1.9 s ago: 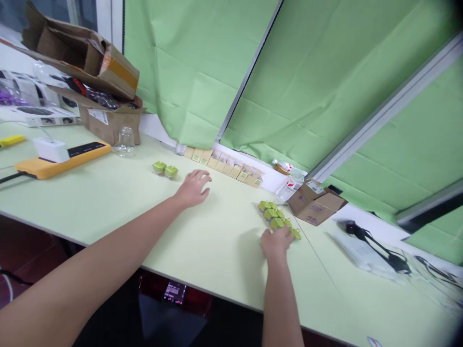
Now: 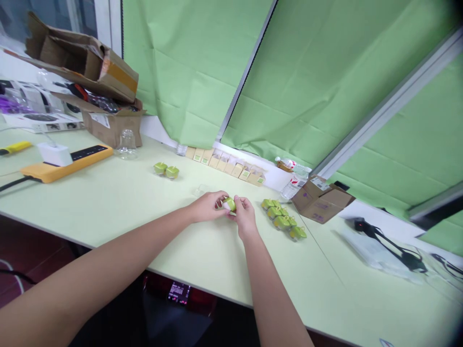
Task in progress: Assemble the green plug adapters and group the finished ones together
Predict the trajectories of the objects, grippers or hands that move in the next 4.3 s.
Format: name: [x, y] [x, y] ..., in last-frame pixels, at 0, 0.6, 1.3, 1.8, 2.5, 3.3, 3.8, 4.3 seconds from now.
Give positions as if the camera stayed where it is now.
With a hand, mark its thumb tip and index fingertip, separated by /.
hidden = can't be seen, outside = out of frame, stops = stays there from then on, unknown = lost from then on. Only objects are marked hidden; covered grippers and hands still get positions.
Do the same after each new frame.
white plug insert: [226, 206] [230, 207] [230, 208] [230, 208] [228, 210] [225, 211] [228, 209] [234, 214]
left hand: [230, 212]/[231, 201] [228, 209]/[232, 199] [223, 210]/[227, 208] [221, 213]/[232, 203] [218, 215]/[234, 206] [220, 218]/[238, 208] [221, 216]/[223, 211] [219, 213]/[223, 206]
right hand: [234, 195]/[235, 203] [231, 196]/[229, 202] [221, 204]/[224, 203] [221, 205]/[227, 204] [222, 209]/[228, 208] [220, 209]/[226, 208] [218, 212]/[221, 213] [230, 211]/[225, 208]

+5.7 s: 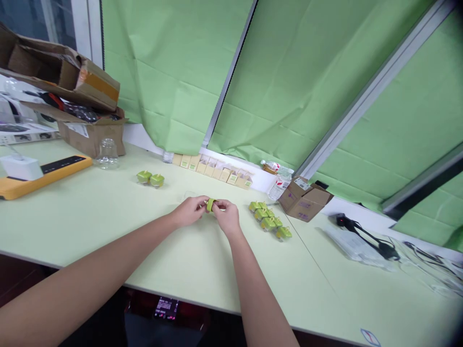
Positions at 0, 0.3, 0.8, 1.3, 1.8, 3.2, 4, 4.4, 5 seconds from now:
left hand: [205, 209]/[213, 205] [205, 206]/[210, 208] [203, 207]/[205, 213] [204, 207]/[211, 211] [211, 216]/[217, 203] [211, 216]/[215, 208] [210, 216]/[217, 208] [209, 211]/[214, 198] [208, 211]/[217, 199]

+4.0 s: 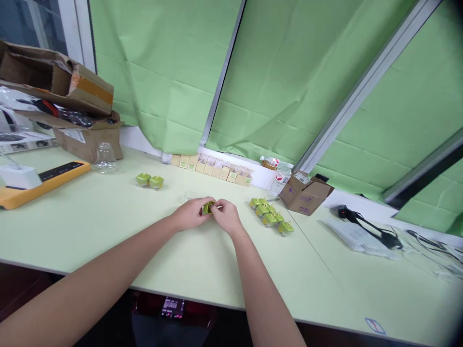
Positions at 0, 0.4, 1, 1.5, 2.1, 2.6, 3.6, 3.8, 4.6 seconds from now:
green plug adapter body: [207, 208] [208, 201] [209, 205] [209, 205] [209, 199] [213, 199] [214, 205] stops
left hand: [211, 215]/[217, 206] [209, 210]/[214, 197] [208, 210]/[217, 198] [207, 209]/[217, 196] [209, 205]/[214, 192] [212, 207]/[217, 193] [213, 213]/[218, 199] stops
right hand: [214, 208]/[213, 210] [218, 200]/[218, 200] [214, 204]/[211, 205] [214, 203]/[210, 208] [213, 199]/[216, 195] [211, 199]/[211, 196] [212, 203]/[214, 204] stops

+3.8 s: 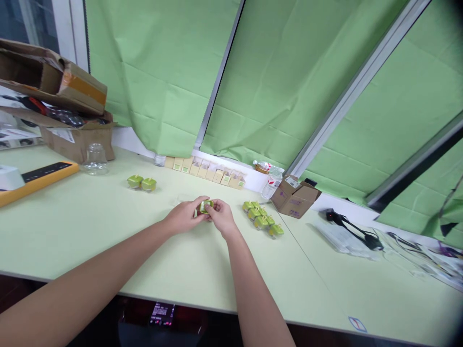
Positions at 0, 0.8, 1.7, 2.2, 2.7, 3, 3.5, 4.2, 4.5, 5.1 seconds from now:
green plug adapter body: [205, 206] [205, 207] [200, 206] [199, 205] [199, 204] [198, 205] [197, 208] [197, 213] stops
white plug insert: [209, 218] [209, 218] [209, 218] [212, 212] [210, 204] [212, 203] [205, 205] [201, 211] [199, 211] [197, 211]
left hand: [206, 215]/[210, 201] [206, 215]/[209, 203] [205, 213]/[204, 204] [204, 212]/[204, 200] [201, 211]/[203, 201] [202, 211]/[200, 202] [202, 213]/[197, 203] [202, 217]/[200, 211] [200, 218]/[200, 212] [196, 218]/[199, 212]
right hand: [204, 205]/[207, 205] [207, 203]/[204, 205] [213, 207]/[215, 203] [211, 215]/[211, 211] [210, 207]/[212, 200] [212, 203]/[214, 200] [206, 207]/[209, 202] [200, 215]/[203, 208] [198, 215]/[200, 207] [199, 218]/[196, 209]

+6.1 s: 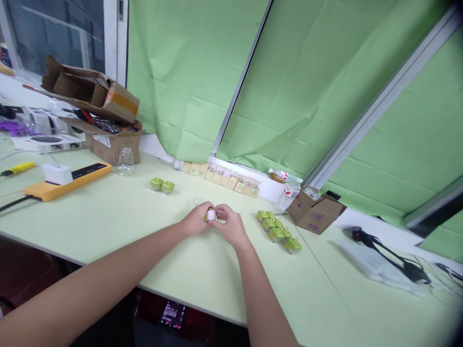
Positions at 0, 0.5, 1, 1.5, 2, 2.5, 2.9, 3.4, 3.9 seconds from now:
green plug adapter body: [208, 215] [210, 219] [213, 216] [211, 213] [212, 212] [223, 209] [228, 208] [218, 212] [211, 219]
white plug insert: [211, 215] [214, 218] [215, 216] [213, 215] [212, 214] [218, 210] [223, 207] hidden hidden
clear plastic adapter cover: hidden hidden hidden hidden hidden [197, 201] [199, 203] [211, 218] [207, 220]
left hand: [210, 221]/[214, 214] [217, 222]/[218, 215] [223, 223]/[223, 211] [221, 222]/[222, 211] [221, 221]/[221, 210] [220, 215]/[218, 192] [200, 211]/[199, 189] [216, 232]/[217, 203] [213, 233]/[217, 209]
right hand: [210, 221]/[214, 210] [217, 217]/[220, 212] [219, 214]/[215, 215] [218, 213]/[216, 213] [220, 210]/[217, 211] [224, 208]/[222, 209] [234, 204]/[231, 208] [226, 207]/[224, 212] [217, 214]/[215, 217]

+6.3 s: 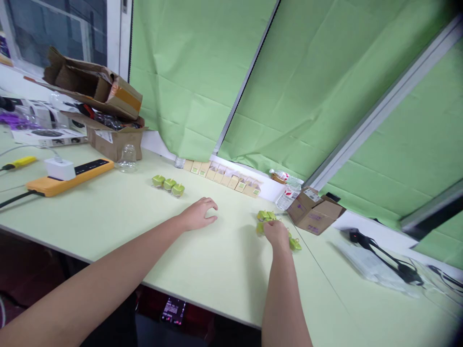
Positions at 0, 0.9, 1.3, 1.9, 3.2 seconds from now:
green plug adapter with white insert: [262, 228] [232, 217] [231, 217] [225, 219] [221, 216]
clear plastic adapter cover: [260, 232] [205, 204] hidden hidden hidden
left hand: [217, 217]/[218, 212] [207, 207]/[208, 199] [224, 219]/[230, 210] [221, 223]/[227, 216] [222, 226]/[228, 213]
right hand: [265, 225]/[262, 228] [234, 205]/[233, 211] [224, 214]/[225, 212] [219, 217]/[220, 217] [220, 222]/[217, 218]

